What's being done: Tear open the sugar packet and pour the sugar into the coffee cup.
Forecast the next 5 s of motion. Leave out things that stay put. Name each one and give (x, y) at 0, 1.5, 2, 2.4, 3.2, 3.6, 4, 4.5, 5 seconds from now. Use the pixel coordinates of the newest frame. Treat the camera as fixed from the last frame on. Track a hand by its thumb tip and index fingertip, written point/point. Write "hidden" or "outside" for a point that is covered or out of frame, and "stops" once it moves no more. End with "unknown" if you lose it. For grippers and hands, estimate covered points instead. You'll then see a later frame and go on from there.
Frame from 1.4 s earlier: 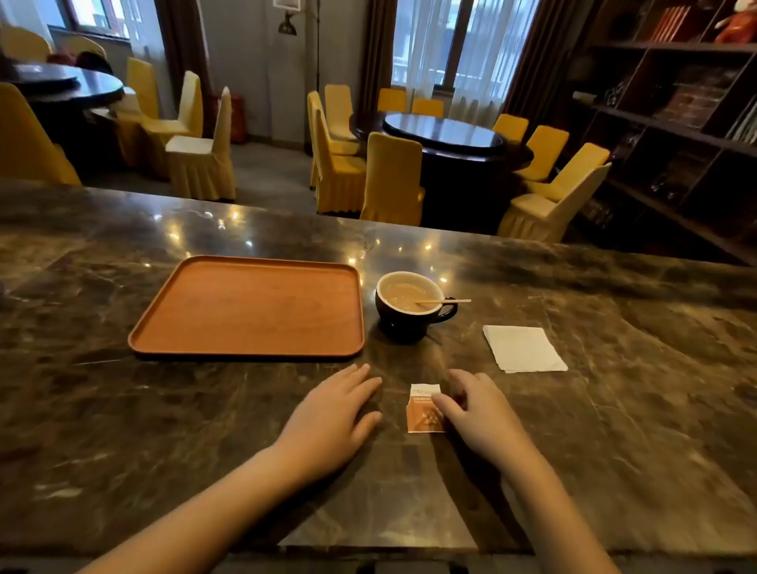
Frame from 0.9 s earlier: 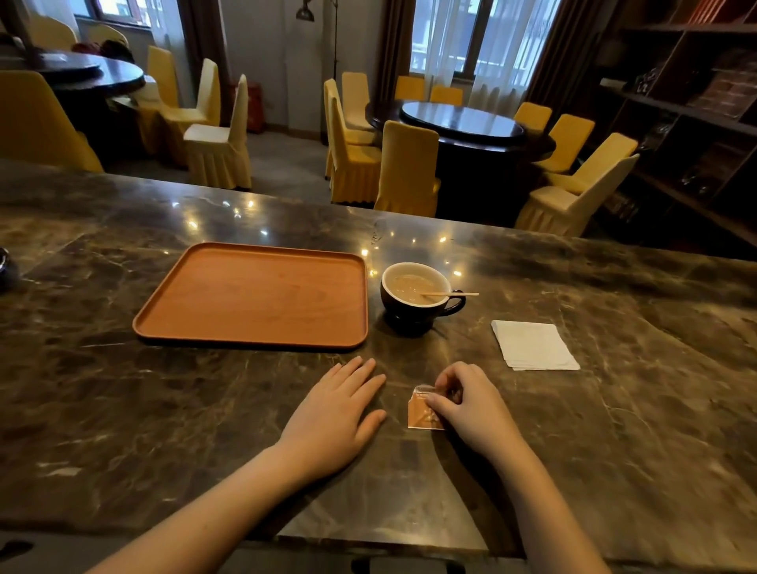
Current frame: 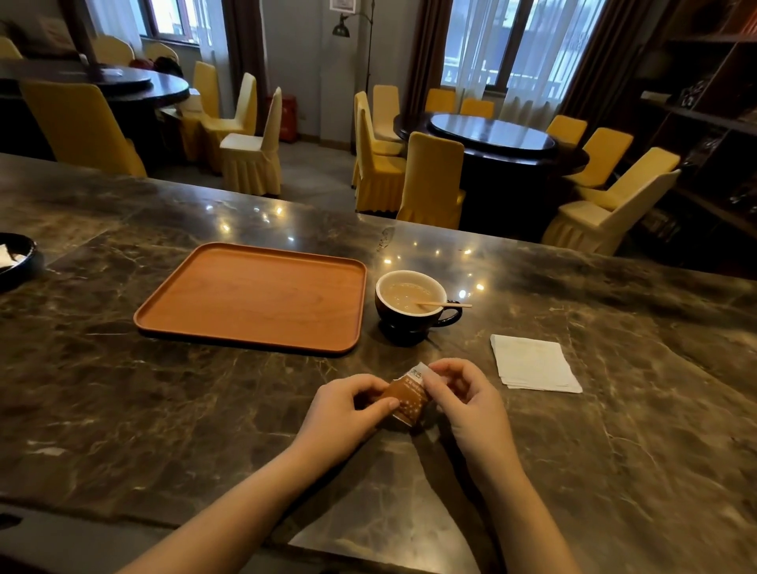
brown and white sugar packet: (407, 395) (439, 282) (429, 283) (429, 275) (432, 272) (432, 272) (430, 272) (441, 265) (463, 263)
left hand: (395, 401)/(402, 390) (396, 402)/(408, 356) (398, 399)/(409, 355) (397, 400)/(406, 360) (397, 401)/(407, 356) (397, 400)/(406, 361) (395, 401)/(404, 363) (397, 398)/(407, 353) (397, 406)/(400, 378)
right hand: (424, 374)/(426, 367) (441, 273)/(449, 259) (435, 271)/(436, 261) (437, 264)/(435, 256) (432, 269)/(437, 257) (433, 268)/(433, 266) (429, 270)/(430, 264) (446, 259)/(450, 249) (468, 257)/(474, 247)

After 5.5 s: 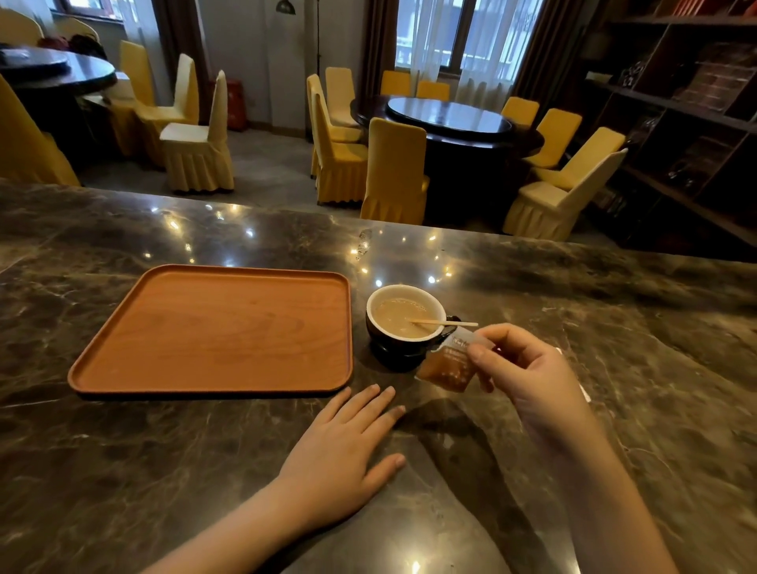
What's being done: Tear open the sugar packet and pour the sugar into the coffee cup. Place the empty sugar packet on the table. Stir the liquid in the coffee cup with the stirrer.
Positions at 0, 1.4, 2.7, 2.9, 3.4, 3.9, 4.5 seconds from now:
brown and white sugar packet: (454, 360) (488, 434) stops
wooden stirrer: (446, 323) (446, 323) (440, 316) (429, 322) (444, 316) (431, 307) (420, 312)
left hand: (407, 450)/(404, 407) (413, 448)/(398, 404) (409, 450)/(395, 415) (407, 451)/(394, 415) stops
right hand: (466, 348)/(461, 343) (489, 414)/(488, 411) (459, 300)/(444, 303) (448, 306)/(433, 309) (466, 293)/(449, 303) (454, 286)/(440, 292) (439, 293)/(427, 299)

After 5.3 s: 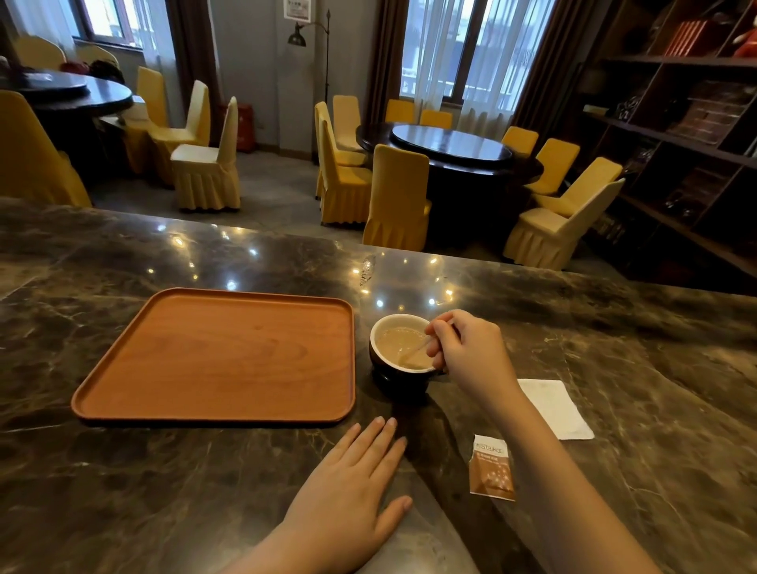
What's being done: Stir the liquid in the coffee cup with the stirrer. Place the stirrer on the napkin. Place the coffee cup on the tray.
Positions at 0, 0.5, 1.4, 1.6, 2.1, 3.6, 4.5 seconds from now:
wooden stirrer: (421, 346) (449, 332) (448, 326) (445, 326) (488, 326) hidden hidden
left hand: (410, 486)/(398, 454) (410, 487)/(396, 456) (409, 486)/(396, 452) (411, 488)/(396, 453) (411, 487)/(398, 446) (412, 515)/(407, 427) (379, 517)/(375, 438)
right hand: (436, 321)/(426, 328) (465, 306)/(458, 314) (473, 316)/(458, 319) (470, 320)/(457, 318) (519, 336)/(504, 315) (457, 359)/(454, 344) (443, 363)/(442, 378)

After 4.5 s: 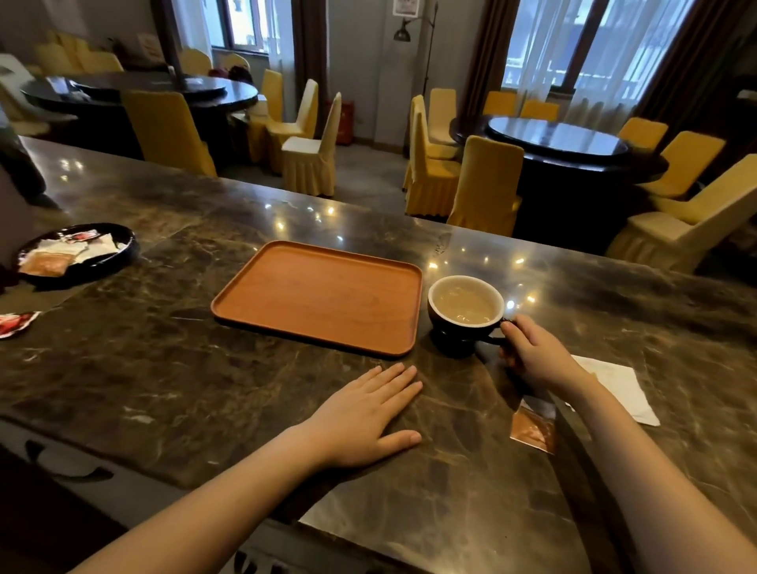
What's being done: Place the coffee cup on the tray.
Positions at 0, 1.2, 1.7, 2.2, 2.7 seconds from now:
black coffee cup: (464, 314) (329, 267) stops
left hand: (423, 431)/(428, 372) (236, 284)/(239, 284) (236, 282)/(240, 280) (237, 281)/(239, 282) (238, 282)/(236, 286)
right hand: (501, 323)/(499, 338) (365, 275)/(363, 289) (356, 275)/(354, 288) (355, 272)/(349, 279) (356, 278)/(359, 271)

